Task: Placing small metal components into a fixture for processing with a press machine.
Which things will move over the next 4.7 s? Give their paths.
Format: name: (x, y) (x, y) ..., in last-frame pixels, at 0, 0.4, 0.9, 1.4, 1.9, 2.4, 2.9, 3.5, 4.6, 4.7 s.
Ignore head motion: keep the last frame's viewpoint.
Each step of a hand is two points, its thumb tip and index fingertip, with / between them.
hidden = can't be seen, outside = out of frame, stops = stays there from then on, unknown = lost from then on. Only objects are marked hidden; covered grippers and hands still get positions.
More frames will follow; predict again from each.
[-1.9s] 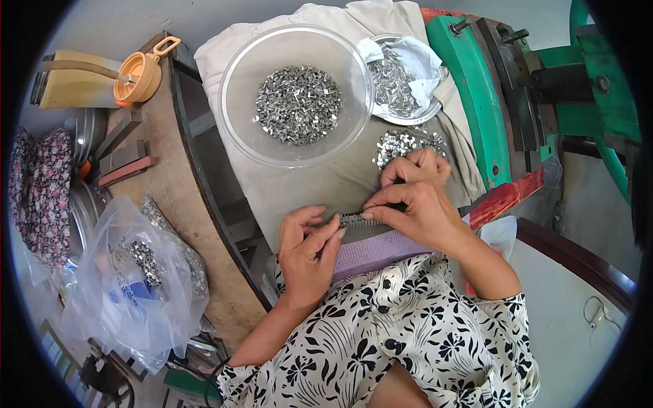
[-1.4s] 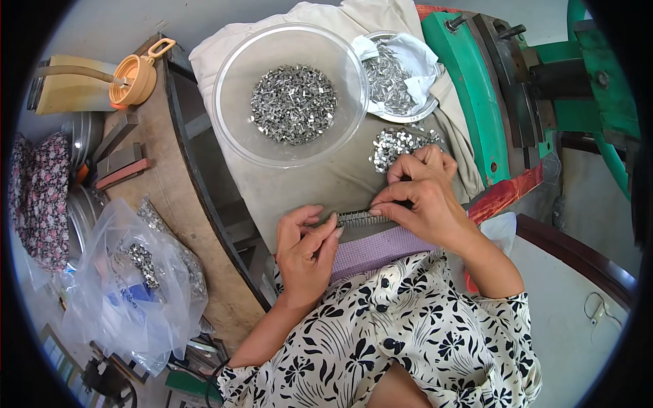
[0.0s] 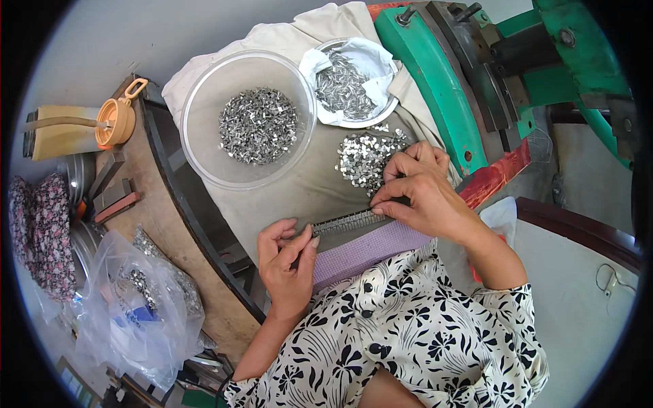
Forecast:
flat gray metal cover bar: hidden hidden hidden (448, 200) (447, 196) (385, 223) (345, 227) stops
left hand: (313, 243)/(309, 228) (308, 241)/(305, 230) (309, 229)/(298, 234) (305, 229)/(296, 227) (367, 113)/(367, 105) (296, 234)/(288, 243) (310, 236)/(298, 242) (311, 237)/(302, 246) (316, 241)/(304, 247) (316, 241)/(304, 247)
right hand: (379, 214)/(381, 205) (379, 212)/(380, 203) (414, 223)/(413, 211) (457, 200)/(461, 191) (457, 202)/(462, 178) (401, 231)/(402, 209) (361, 236)/(353, 217) (364, 235)/(356, 216) (379, 231)/(370, 212) (379, 231)/(370, 212)

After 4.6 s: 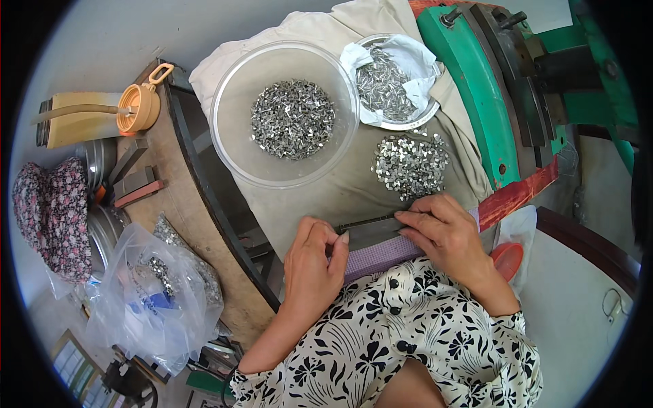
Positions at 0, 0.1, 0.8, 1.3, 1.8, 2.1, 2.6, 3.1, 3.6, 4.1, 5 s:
flat gray metal cover bar: (374, 232) (374, 231) (375, 229) (417, 202) (415, 203) (408, 208) (403, 215) (375, 230) stops
left hand: (344, 239)/(331, 244) (344, 239)/(331, 244) (342, 237)/(329, 243) (353, 252)/(366, 234) (344, 254)/(357, 236) (340, 245)/(340, 234) (338, 241)/(336, 231) (329, 241)/(320, 236) (337, 238)/(327, 243) (337, 235)/(327, 242) (340, 237)/(331, 238)
right hand: (407, 235)/(401, 216) (407, 235)/(401, 216) (402, 234)/(396, 215) (434, 217)/(436, 193) (432, 216)/(434, 194) (427, 220)/(428, 197) (422, 226)/(423, 204) (395, 238)/(392, 221) stops

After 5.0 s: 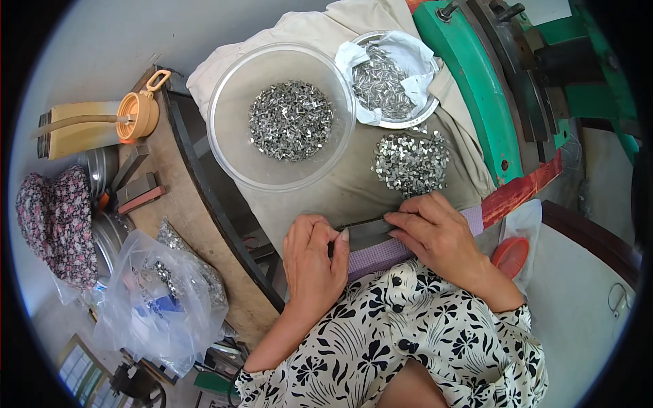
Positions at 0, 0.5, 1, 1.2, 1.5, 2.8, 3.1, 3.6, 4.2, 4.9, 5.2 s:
slotted metal fixture bar: (367, 222) (377, 219) (383, 240) (398, 233) (400, 229) (536, 143) (540, 141) (543, 157) (537, 145) (522, 111) (524, 109)
flat gray metal cover bar: (373, 231) (378, 230) (382, 233) (395, 225) (397, 220) (539, 140) (543, 138) (546, 155) (537, 146) (519, 107) (523, 105)
left hand: (343, 237)/(333, 238) (342, 238)/(333, 242) (346, 254)/(344, 234) (352, 244)/(357, 225) (357, 233)/(362, 216) (516, 117)/(524, 101) (522, 114)/(529, 99) (527, 124)/(537, 112) (514, 161)/(547, 144) (516, 158)/(535, 134) (526, 163)/(538, 134)
right hand: (399, 236)/(393, 218) (412, 229)/(415, 208) (414, 239)/(415, 221) (424, 237)/(427, 219) (425, 227)/(429, 211) (541, 170)/(553, 161) (547, 171)/(557, 162) (545, 188)/(556, 180) (530, 167)/(543, 158) (540, 142)/(542, 128) (530, 107)/(527, 91)

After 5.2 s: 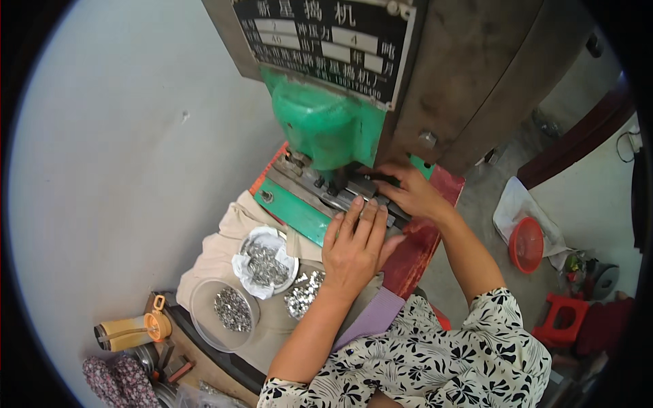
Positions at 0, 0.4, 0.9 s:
right hand: (374, 186)/(366, 173) (365, 177)/(361, 175) (371, 170)/(366, 169)

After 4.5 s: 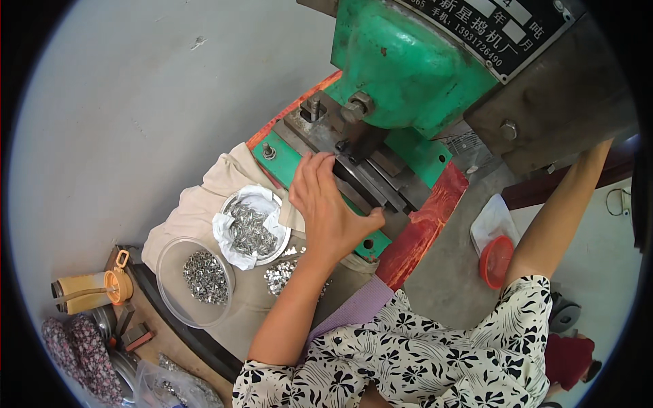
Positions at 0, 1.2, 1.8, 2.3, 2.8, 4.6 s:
slotted metal fixture bar: (356, 188) hidden (376, 275) (177, 263) (307, 315) (315, 325)
flat gray metal cover bar: (359, 182) hidden (353, 290) (188, 266) (353, 289) (357, 278)
left hand: (368, 208)/(331, 156) (371, 265)/(356, 232) (323, 285)/(330, 262) (173, 280)/(164, 261) (281, 319)/(294, 316) (302, 306)/(303, 291)
right hand: (600, 97)/(598, 85) (408, 202)/(415, 194) (399, 279)/(401, 260) (205, 257)/(197, 227) (383, 265)/(380, 261) unknown

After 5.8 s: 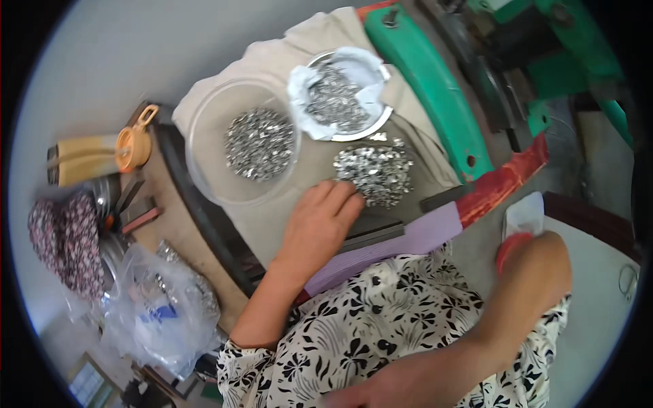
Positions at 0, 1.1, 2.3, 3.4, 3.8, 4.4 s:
left hand: (350, 216)/(356, 202) (320, 219)/(322, 206) (321, 226)/(318, 214) (327, 255)/(323, 247) (305, 246)/(302, 238) (306, 249)/(299, 241)
right hand: outside (410, 284)/(397, 276) (354, 210)/(350, 201) (354, 212)/(348, 202) (349, 209)/(346, 201) (373, 225)/(374, 217)

